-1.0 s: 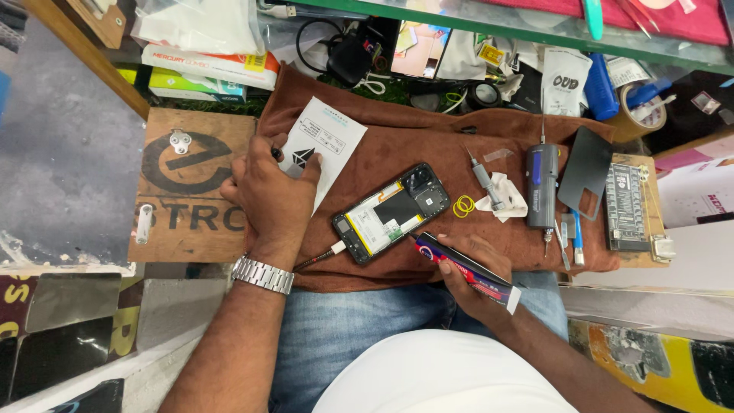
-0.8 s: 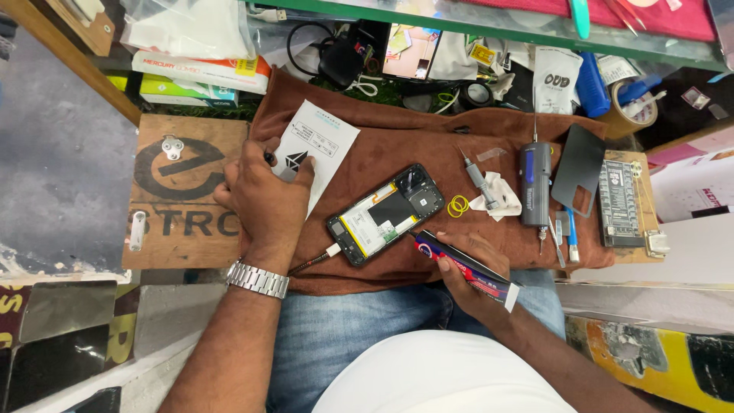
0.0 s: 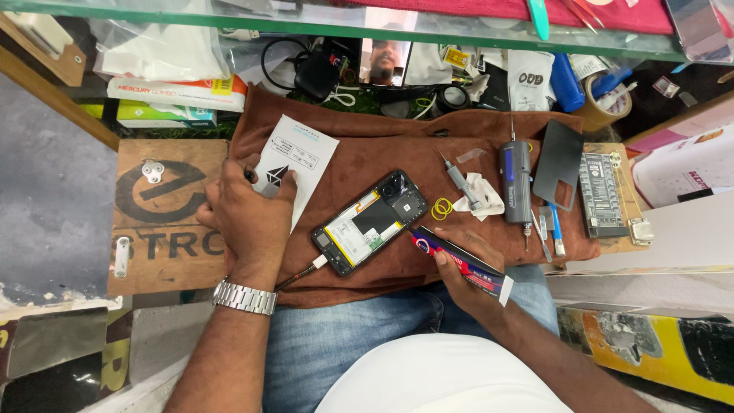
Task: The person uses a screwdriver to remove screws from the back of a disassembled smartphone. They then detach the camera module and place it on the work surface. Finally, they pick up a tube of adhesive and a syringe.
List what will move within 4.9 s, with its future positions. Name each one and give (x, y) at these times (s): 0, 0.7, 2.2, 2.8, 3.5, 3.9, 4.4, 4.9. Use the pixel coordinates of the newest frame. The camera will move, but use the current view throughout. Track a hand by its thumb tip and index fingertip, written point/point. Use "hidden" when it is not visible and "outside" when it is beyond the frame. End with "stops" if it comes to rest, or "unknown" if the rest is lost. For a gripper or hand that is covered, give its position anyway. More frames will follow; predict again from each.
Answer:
red and blue adhesive tube: (461, 264) (477, 252) (468, 228) (463, 221) (462, 218) (459, 215) (452, 207) (449, 201)
right hand: (438, 251)/(440, 230) (455, 237)/(457, 216) (446, 215)/(449, 197) (440, 209)/(442, 191) (440, 208)/(443, 190) (435, 202)/(439, 185) (430, 197)/(433, 178) (430, 193)/(433, 173)

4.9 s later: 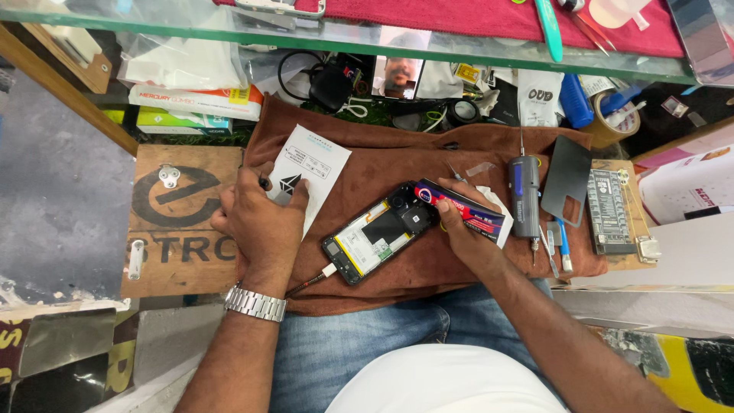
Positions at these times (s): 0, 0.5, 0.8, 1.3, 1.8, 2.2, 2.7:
red and blue adhesive tube: (460, 210) (519, 240) (511, 240) (446, 229) (443, 248) stops
small black tube cap: (265, 184) hidden hidden hidden (497, 216) (480, 226) (453, 248)
left hand: (308, 189)/(270, 171) (307, 180)/(269, 171) (370, 194)/(403, 218) (427, 227)/(470, 219) (461, 263)/(451, 204) (467, 264)/(465, 221) (464, 268)/(453, 214)
right hand: (441, 202)/(444, 182) (540, 240)/(507, 237) (484, 250)/(512, 203) (435, 267)/(441, 241) (509, 221)/(497, 203) (495, 231)/(484, 213) (475, 247)/(463, 231)

